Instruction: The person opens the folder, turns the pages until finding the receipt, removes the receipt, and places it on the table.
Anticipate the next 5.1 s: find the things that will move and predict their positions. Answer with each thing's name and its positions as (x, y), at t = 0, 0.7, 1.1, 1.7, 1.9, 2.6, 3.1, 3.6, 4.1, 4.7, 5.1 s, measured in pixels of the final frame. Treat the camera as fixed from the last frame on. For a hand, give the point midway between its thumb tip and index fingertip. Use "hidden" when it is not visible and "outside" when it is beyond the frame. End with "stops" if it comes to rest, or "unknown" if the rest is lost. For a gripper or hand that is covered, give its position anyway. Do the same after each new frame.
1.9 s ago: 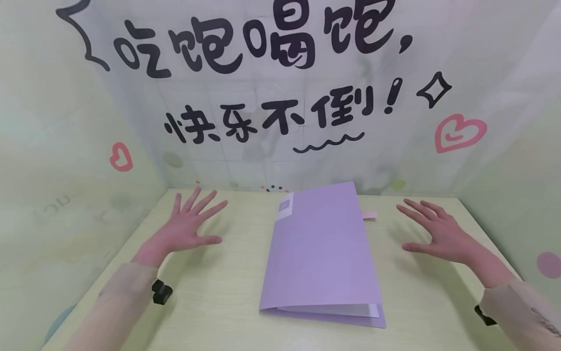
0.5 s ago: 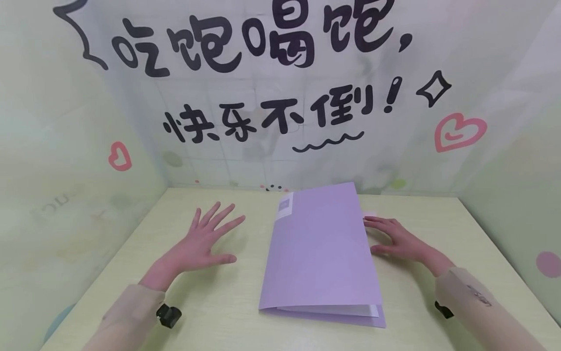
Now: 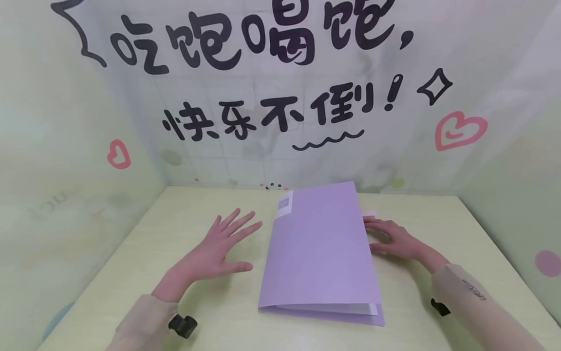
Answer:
purple folder: (321, 253) (321, 253) (322, 252) (322, 252) (321, 250) (322, 253) (319, 248) (309, 246) (293, 251) (282, 248) (274, 248)
left hand: (249, 245) (284, 270) (300, 282) (307, 289) (305, 290) (305, 293) (293, 285) (263, 272) (247, 252) (209, 243) (183, 243)

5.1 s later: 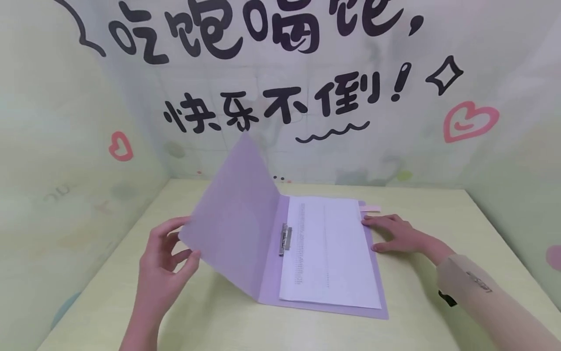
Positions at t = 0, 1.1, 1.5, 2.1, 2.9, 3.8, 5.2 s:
left hand: (184, 237) (155, 262) (160, 269) (166, 279) (180, 279) (183, 275) (177, 277)
right hand: (360, 235) (360, 235) (360, 235) (360, 235) (359, 234) (355, 211) (347, 215)

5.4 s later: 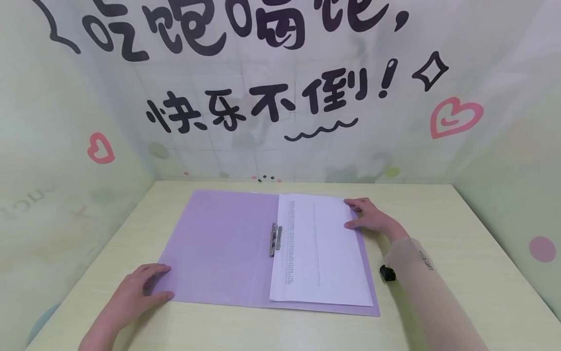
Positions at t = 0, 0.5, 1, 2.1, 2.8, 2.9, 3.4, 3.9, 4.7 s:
white printed page: (317, 247) (318, 247) (318, 247) (319, 242) (306, 231) (301, 230) (273, 228) (251, 233) (237, 246)
right hand: (337, 212) (336, 213) (337, 210) (336, 197) (309, 171) (301, 168) (263, 164) (234, 169) (216, 211)

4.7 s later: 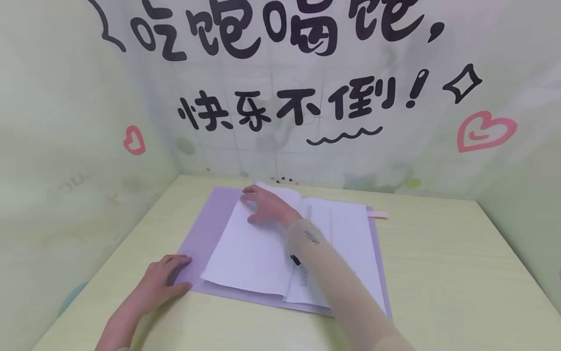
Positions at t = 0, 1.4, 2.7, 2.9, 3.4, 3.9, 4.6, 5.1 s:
left hand: (183, 273) (185, 271) (191, 269) (202, 270) (221, 287) stops
right hand: (237, 208) (239, 221) (244, 223) (245, 223) (245, 223) (245, 223) (259, 193) (306, 186)

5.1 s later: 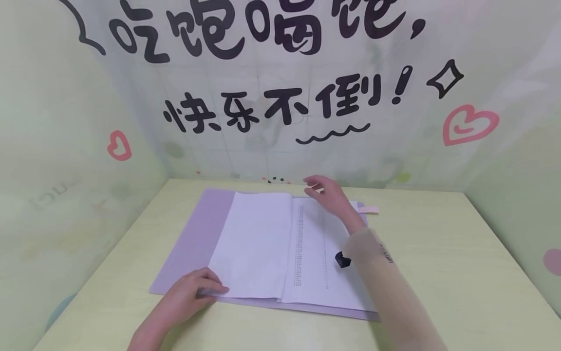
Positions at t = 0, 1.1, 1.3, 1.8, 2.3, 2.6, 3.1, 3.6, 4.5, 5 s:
right hand: (296, 185) (345, 206) (345, 209) (347, 213) (346, 213) (346, 213) (346, 212) (346, 208) (347, 204) (347, 194)

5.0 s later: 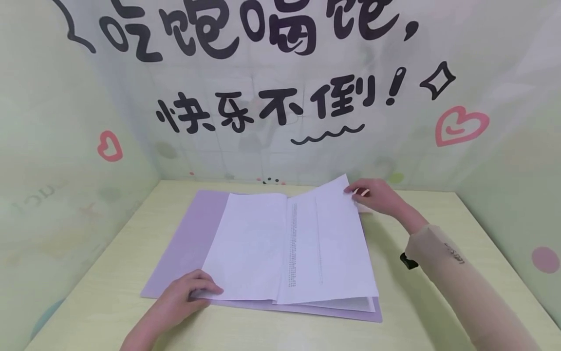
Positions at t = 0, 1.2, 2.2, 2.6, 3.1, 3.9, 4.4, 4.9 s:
white printed page: (324, 244) (305, 238) (261, 238) (245, 243) (241, 249) (245, 249) (245, 249) hidden
left hand: (208, 296) (203, 285) (203, 283) (200, 283) (196, 278) (198, 279) stops
right hand: (342, 194) (306, 166) (244, 176) (229, 195) (228, 210) (227, 219) (230, 223) unknown

